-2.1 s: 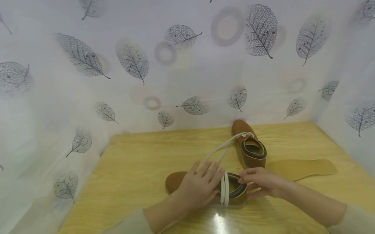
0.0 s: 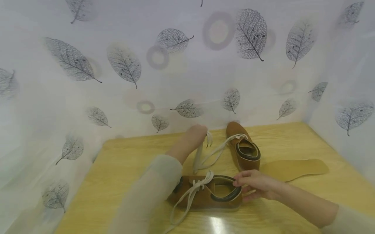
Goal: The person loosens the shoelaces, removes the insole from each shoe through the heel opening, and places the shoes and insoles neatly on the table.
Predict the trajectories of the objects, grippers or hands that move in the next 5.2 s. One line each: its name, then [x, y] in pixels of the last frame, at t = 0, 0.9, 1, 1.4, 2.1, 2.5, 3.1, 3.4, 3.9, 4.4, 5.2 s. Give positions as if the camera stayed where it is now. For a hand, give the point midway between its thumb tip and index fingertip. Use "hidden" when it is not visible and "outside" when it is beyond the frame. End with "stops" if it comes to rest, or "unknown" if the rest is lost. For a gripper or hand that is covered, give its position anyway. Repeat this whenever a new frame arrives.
white shoelace: [207, 151] [214, 155] stops
white shoelace: [190, 194] [190, 194] [190, 194] [190, 194] [190, 194] [190, 194] [190, 194] [189, 198] [193, 198] [190, 199] [181, 202]
left hand: [202, 135] [209, 143] [209, 144] [213, 151] [190, 178] [177, 188] [172, 204] [183, 222] [197, 221] [195, 223] [165, 227]

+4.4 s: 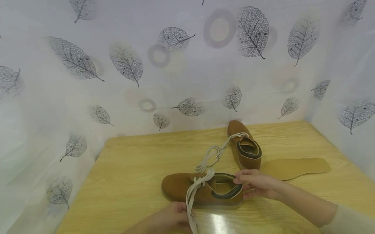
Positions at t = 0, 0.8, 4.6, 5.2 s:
white shoelace: [190, 196] [182, 199] [167, 193] [167, 193]
left hand: [196, 219] [166, 223] [76, 186] [127, 172]

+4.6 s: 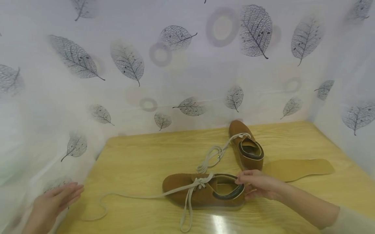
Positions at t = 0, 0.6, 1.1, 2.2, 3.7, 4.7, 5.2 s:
white shoelace: [168, 194] [168, 194] [168, 194] [181, 192] [184, 191] [177, 187] [165, 186]
left hand: [76, 186] [128, 172] [163, 172] [193, 186] [199, 164] [165, 149] [134, 149]

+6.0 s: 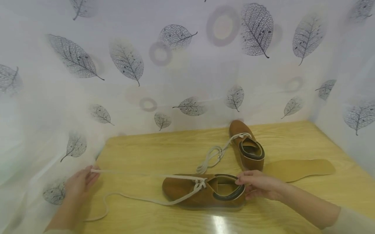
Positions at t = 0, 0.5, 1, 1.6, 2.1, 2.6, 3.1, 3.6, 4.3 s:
white shoelace: [155, 183] [156, 194] [156, 194] [156, 194] [156, 194] [156, 194] [174, 203] [174, 204] [158, 193]
left hand: [90, 166] [103, 185] [127, 190] [151, 190] [175, 187] [197, 182] [205, 184] [203, 187] [203, 189]

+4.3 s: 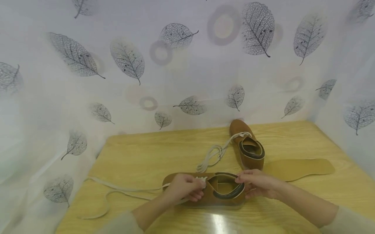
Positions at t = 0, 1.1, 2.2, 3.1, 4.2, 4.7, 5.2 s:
white shoelace: [158, 191] [161, 187] [178, 168] [158, 174] hidden hidden [147, 191]
left hand: [203, 188] [201, 180] [172, 155] [129, 162] unknown

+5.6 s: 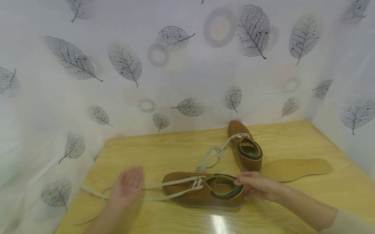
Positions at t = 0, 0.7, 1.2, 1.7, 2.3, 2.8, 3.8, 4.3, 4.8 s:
left hand: [130, 167] [180, 169] [198, 185] stops
right hand: [235, 184] [235, 184] [234, 182] [233, 182] [225, 190] [223, 190] [218, 187] [217, 175] [230, 177]

